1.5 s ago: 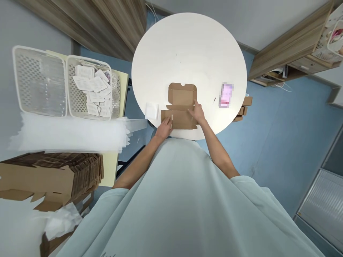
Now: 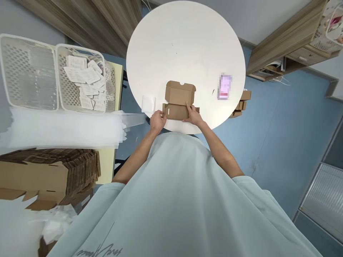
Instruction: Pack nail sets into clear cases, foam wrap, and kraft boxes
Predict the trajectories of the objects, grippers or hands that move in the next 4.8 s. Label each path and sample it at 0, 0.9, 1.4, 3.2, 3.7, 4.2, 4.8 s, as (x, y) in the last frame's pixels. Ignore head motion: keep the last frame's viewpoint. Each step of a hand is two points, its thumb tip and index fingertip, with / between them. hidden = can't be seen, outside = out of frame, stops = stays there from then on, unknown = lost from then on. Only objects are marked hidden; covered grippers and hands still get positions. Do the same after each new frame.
white foam-wrapped nail case: (148, 104) (148, 104) (148, 104) (148, 103) (150, 105) (164, 109) (179, 111)
left hand: (164, 116)/(164, 114) (167, 114)/(167, 116) (168, 114)/(167, 116) (153, 106)/(146, 102) (151, 109)/(144, 105) (161, 113)/(156, 111) (176, 111)/(172, 104)
right hand: (182, 121)/(185, 100) (182, 121)/(185, 101) (197, 114)/(199, 110) (194, 113)/(195, 118) (195, 116)/(195, 119) (182, 115)/(181, 106) (186, 111)/(184, 112)

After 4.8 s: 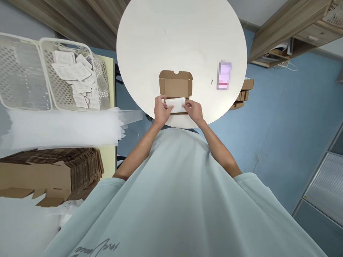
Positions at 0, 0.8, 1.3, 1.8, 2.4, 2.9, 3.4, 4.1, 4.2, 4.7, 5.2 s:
kraft cardboard mailer box: (176, 96) (176, 96) (176, 96) (176, 94) (178, 99) (178, 102) (178, 103) (179, 106) stops
left hand: (173, 105)/(168, 98) (174, 105)/(173, 102) (165, 83)/(154, 77) (168, 85)/(159, 76) (171, 102)/(165, 89) (167, 113)/(169, 107) (166, 116)/(166, 108) (167, 113)/(168, 110) (167, 113)/(168, 110) (167, 115)/(168, 114) (167, 115)/(167, 111)
right hand: (183, 105)/(182, 106) (184, 106)/(182, 109) (192, 88)/(194, 88) unknown

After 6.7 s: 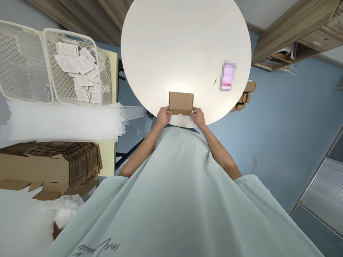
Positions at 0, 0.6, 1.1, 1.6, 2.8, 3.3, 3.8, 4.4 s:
kraft cardboard mailer box: (181, 103) (181, 106) (180, 104) (181, 102) (190, 127) (210, 140) (253, 131) (282, 122)
left hand: (170, 113)/(171, 108) (170, 106)/(169, 106) (170, 105)/(169, 101) (170, 104)/(169, 100) (182, 131)/(178, 129) (198, 143)/(195, 138) (242, 136)/(237, 130) (271, 126)/(266, 121)
right hand: (190, 112)/(190, 108) (192, 104)/(191, 104) (192, 103)/(191, 99) (192, 100)/(191, 98) (199, 130)/(200, 128) (221, 147)/(220, 141) (260, 137)/(255, 135) (285, 129)/(279, 129)

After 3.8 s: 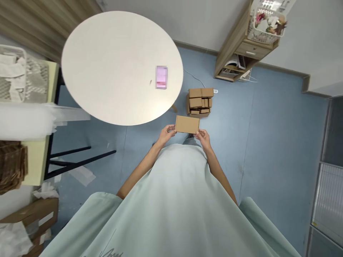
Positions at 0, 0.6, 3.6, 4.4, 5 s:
kraft cardboard mailer box: (187, 124) (219, 114) (207, 100) stops
left hand: (176, 130)/(175, 126) (209, 119)/(206, 116) (199, 106)/(201, 105) (201, 94)/(198, 96) (199, 94)/(193, 100)
right hand: (195, 130)/(198, 130) (225, 121)/(225, 124) (209, 106)/(209, 107) (207, 98)/(206, 100) (207, 92)/(204, 96)

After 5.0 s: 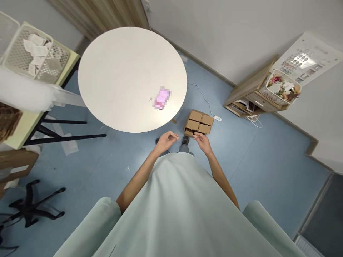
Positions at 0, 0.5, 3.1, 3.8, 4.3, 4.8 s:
white card of dark press-on nails: hidden hidden (34, 59) outside (1, 69) outside
left hand: (180, 138)/(175, 139) (133, 147)/(133, 148) (32, 57)/(38, 60) outside outside/(16, 72) outside/(5, 66)
right hand: (193, 135)/(192, 134) (152, 138)/(156, 135) outside/(18, 90) outside/(5, 72) outside/(17, 79) outside/(1, 75)

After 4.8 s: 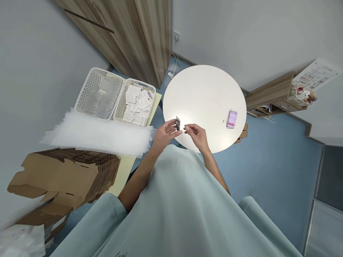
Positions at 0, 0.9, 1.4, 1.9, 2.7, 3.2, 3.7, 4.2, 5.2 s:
white card of dark press-on nails: (178, 124) (166, 121) (168, 119) (170, 123) (175, 123) stops
left hand: (184, 132)/(178, 120) (157, 121)/(167, 122) (164, 125)/(170, 121) (164, 122)/(165, 123) (170, 124)/(180, 124) (173, 124)/(171, 119) (169, 122)/(169, 122) (170, 119)/(171, 124) (171, 120)/(174, 112)
right hand: (184, 126)/(184, 127) (170, 118)/(172, 123) (167, 117)/(174, 116) (176, 118)/(179, 122) (179, 114)/(180, 119) (177, 114)/(181, 120) (179, 114)/(183, 119) (181, 116)/(183, 121) (180, 125)/(181, 126)

